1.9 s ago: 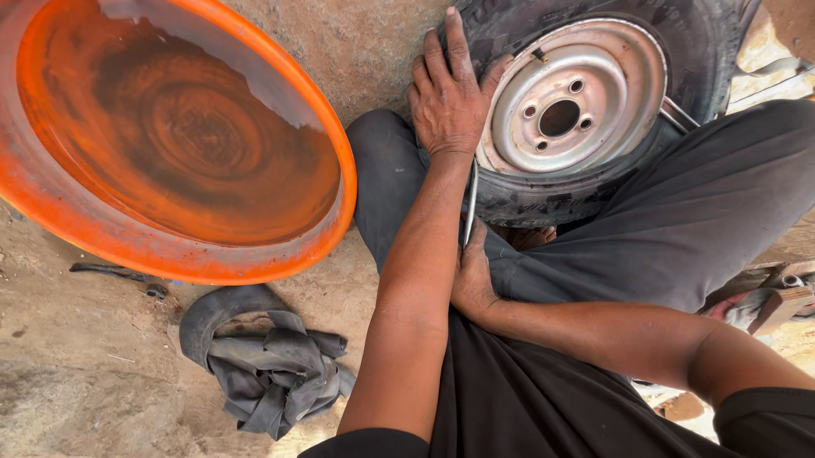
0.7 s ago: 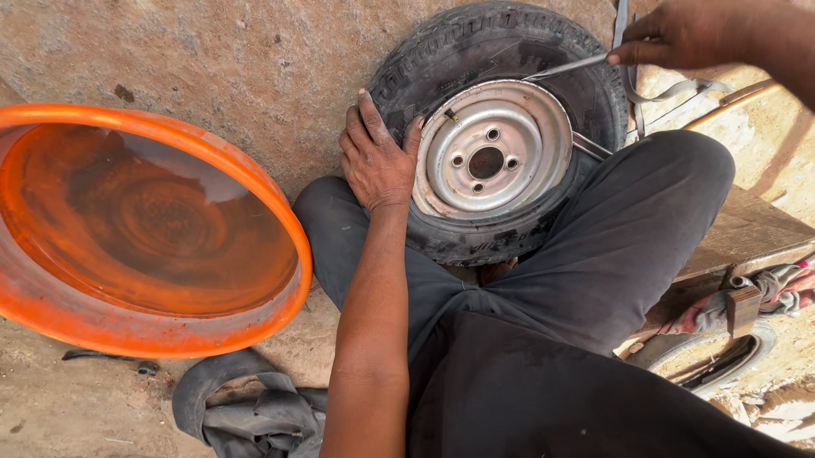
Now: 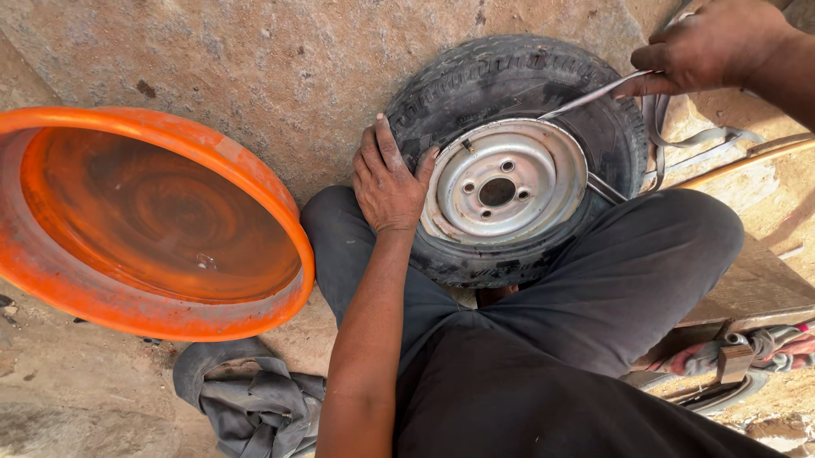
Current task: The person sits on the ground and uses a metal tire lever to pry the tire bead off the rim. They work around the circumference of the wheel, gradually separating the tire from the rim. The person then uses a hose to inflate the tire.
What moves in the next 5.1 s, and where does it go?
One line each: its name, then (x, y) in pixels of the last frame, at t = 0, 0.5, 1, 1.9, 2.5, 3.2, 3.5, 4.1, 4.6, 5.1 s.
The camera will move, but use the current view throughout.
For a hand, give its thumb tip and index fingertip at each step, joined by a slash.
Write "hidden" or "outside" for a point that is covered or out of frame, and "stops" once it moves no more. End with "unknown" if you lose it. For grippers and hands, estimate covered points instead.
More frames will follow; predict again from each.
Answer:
black tire on silver rim: (502, 178) (503, 178) (502, 181) (491, 187) (481, 187) (497, 198) (502, 182) (505, 166) (498, 169) (495, 168)
thin round metal tire lever: (611, 88) (609, 86) (596, 95) (493, 225) (456, 279) (457, 270) (497, 262) (495, 204) (495, 200) (496, 207)
left hand: (436, 148)/(379, 117) (429, 146)/(379, 116) (430, 143)/(381, 113) (432, 139)/(382, 115) (438, 145)/(387, 117) (412, 158)/(366, 130) (424, 175)/(361, 156) (419, 145)/(359, 129) (428, 155)/(362, 139) (429, 154)/(360, 140)
right hand: (627, 97)/(651, 62) (622, 94)/(655, 52) (609, 105)/(645, 77) (510, 235)/(496, 219) (448, 313)/(459, 282) (454, 297)/(457, 289) (500, 281)/(507, 257) (515, 214)/(514, 195) (519, 208)/(514, 196) (510, 218)/(500, 203)

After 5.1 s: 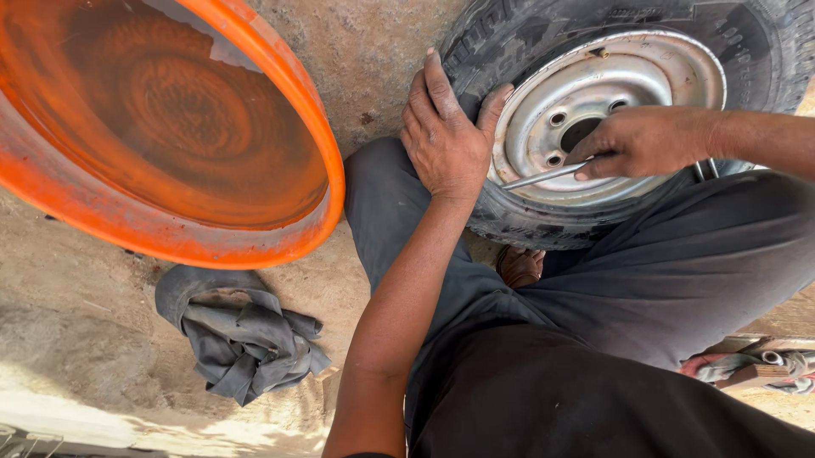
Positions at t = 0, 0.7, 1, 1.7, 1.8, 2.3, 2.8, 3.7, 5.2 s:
thin round metal tire lever: (560, 172) (525, 224) (514, 231) (477, 230) (477, 229) (532, 194) (534, 108) (568, 177) (535, 248)
left hand: (508, 90)/(431, 53) (507, 91)/(429, 52) (505, 94)/(429, 53) (501, 88)/(428, 50) (501, 83)/(427, 47) (483, 67)/(433, 34) (482, 71)/(432, 40) (479, 78)/(433, 48) (491, 84)/(441, 55)
right hand: (577, 187)/(563, 168) (530, 242)/(528, 236) (513, 250)/(516, 244) (458, 252)/(465, 242) (458, 250)/(466, 241) (541, 227)/(548, 202) (588, 160)/(554, 109) (589, 177)/(592, 169) (534, 272)/(539, 245)

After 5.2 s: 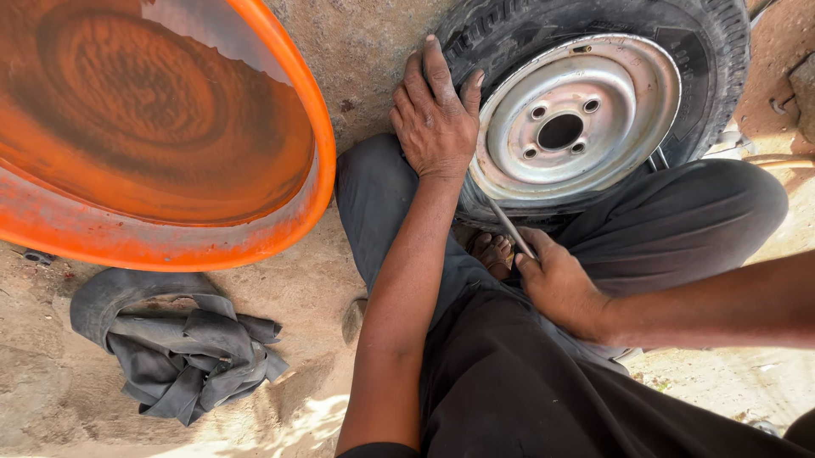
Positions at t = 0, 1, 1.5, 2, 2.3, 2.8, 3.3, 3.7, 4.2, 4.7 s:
black tire on silver rim: (568, 122) (572, 133) (575, 123) (575, 110) (581, 112) (585, 114) (588, 113) stops
thin round metal tire lever: (514, 234) (463, 193) (503, 222) (568, 198) (549, 166) (535, 145) (534, 152) (526, 157) (537, 179) (496, 210)
left hand: (478, 75)/(433, 42) (504, 78)/(460, 32) (501, 87)/(436, 26) (501, 31)/outside (501, 42)/outside (501, 53)/(447, 3) (503, 54)/(449, 6) (506, 55)/(451, 3) (512, 59)/(459, 10) (516, 64)/(462, 11)
right hand: (516, 257)/(516, 232) (453, 231)/(477, 201) (492, 249)/(484, 245) (591, 235)/(601, 214) (583, 180)/(592, 168) (577, 149)/(578, 129) (562, 160)/(565, 143) (553, 162)/(552, 148) (558, 188)/(540, 181) (489, 244)/(483, 234)

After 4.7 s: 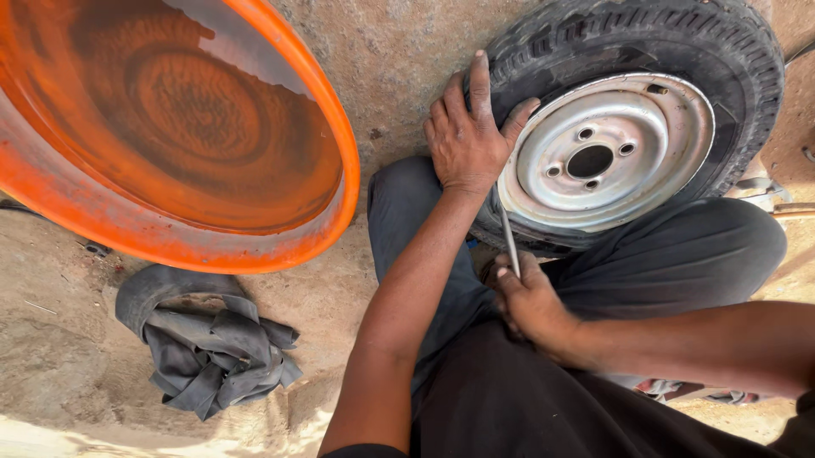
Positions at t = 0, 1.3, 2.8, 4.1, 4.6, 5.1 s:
thin round metal tire lever: (509, 239) (556, 220) (579, 205) (520, 272) (524, 243) (584, 230)
left hand: (532, 106)/(482, 59) (513, 87)/(470, 52) (522, 98)/(479, 64) (518, 81)/(473, 53) (519, 77)/(475, 44) (517, 79)/(471, 56)
right hand: (500, 271)/(496, 262) (591, 238)/(587, 212) (605, 206)/(572, 191) (508, 298)/(524, 272) (508, 270)/(508, 259) (606, 252)/(628, 239)

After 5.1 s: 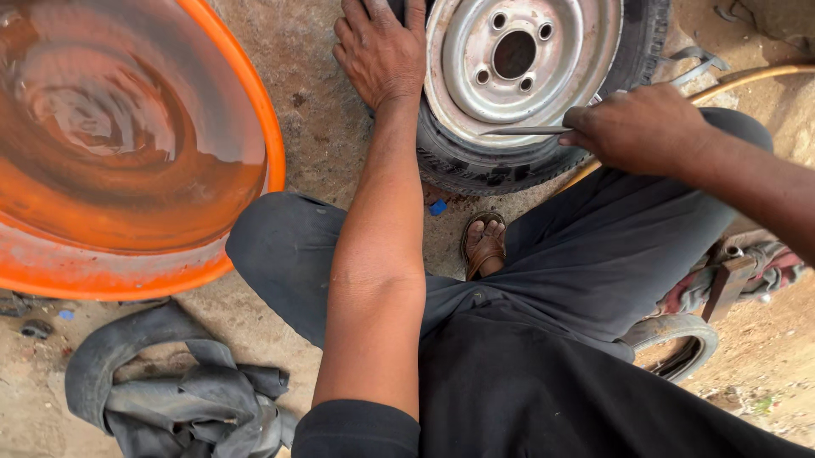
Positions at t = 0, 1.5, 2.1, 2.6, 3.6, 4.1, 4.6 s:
black tire on silver rim: (517, 53) (532, 62) (516, 33) (493, 1) outside outside outside
thin round metal tire lever: (537, 130) (500, 191) (464, 182) (453, 173) (408, 197) stops
long flat metal tire lever: (618, 119) (618, 119) (618, 119) (618, 119) (606, 96) (649, 105) (598, 103)
left hand: outside outside outside outside (434, 29)/outside (440, 66)/(390, 4) (469, 116)/(464, 65)
right hand: (567, 143)/(586, 129) (498, 209)/(497, 203) (446, 204)/(455, 202) (434, 194)/(444, 192) (669, 151)/(638, 145) (725, 236)/(665, 212) (682, 199)/(633, 195)

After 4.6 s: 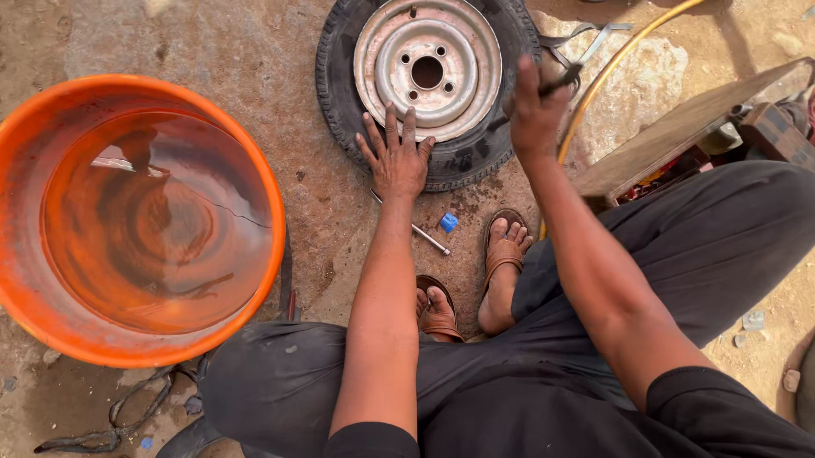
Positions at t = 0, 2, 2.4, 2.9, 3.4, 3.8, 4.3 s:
left hand: (431, 138)/(410, 107) (240, 270)/(223, 258) (405, 371)/(404, 367) (283, 327)/(279, 318) (282, 321)/(274, 316) (301, 300)/(289, 295) (384, 268)/(372, 263)
right hand: (556, 29)/(538, 68) (423, 231)/(413, 217) (439, 226)/(432, 213) (448, 227)/(445, 214) (446, 232)/(448, 219) (440, 233)/(444, 220) (407, 256)/(415, 246)

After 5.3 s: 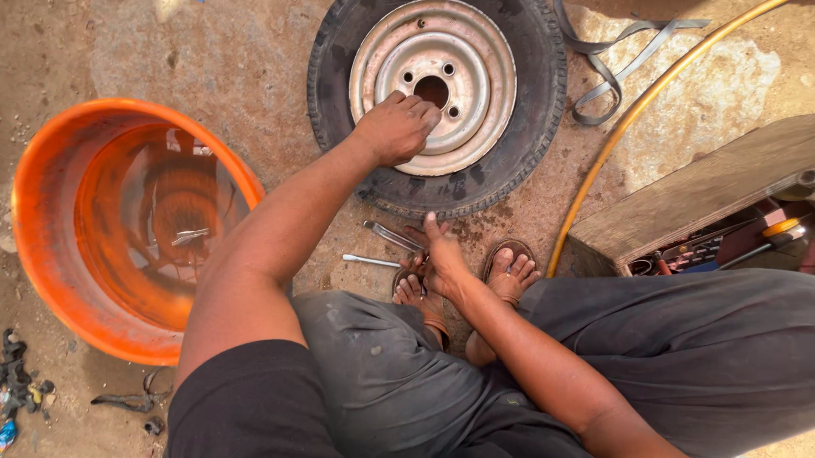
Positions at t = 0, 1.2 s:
left hand: (417, 131)/(427, 117) (443, 57)/(446, 70)
right hand: (437, 212)/(419, 221) (469, 156)/(466, 149)

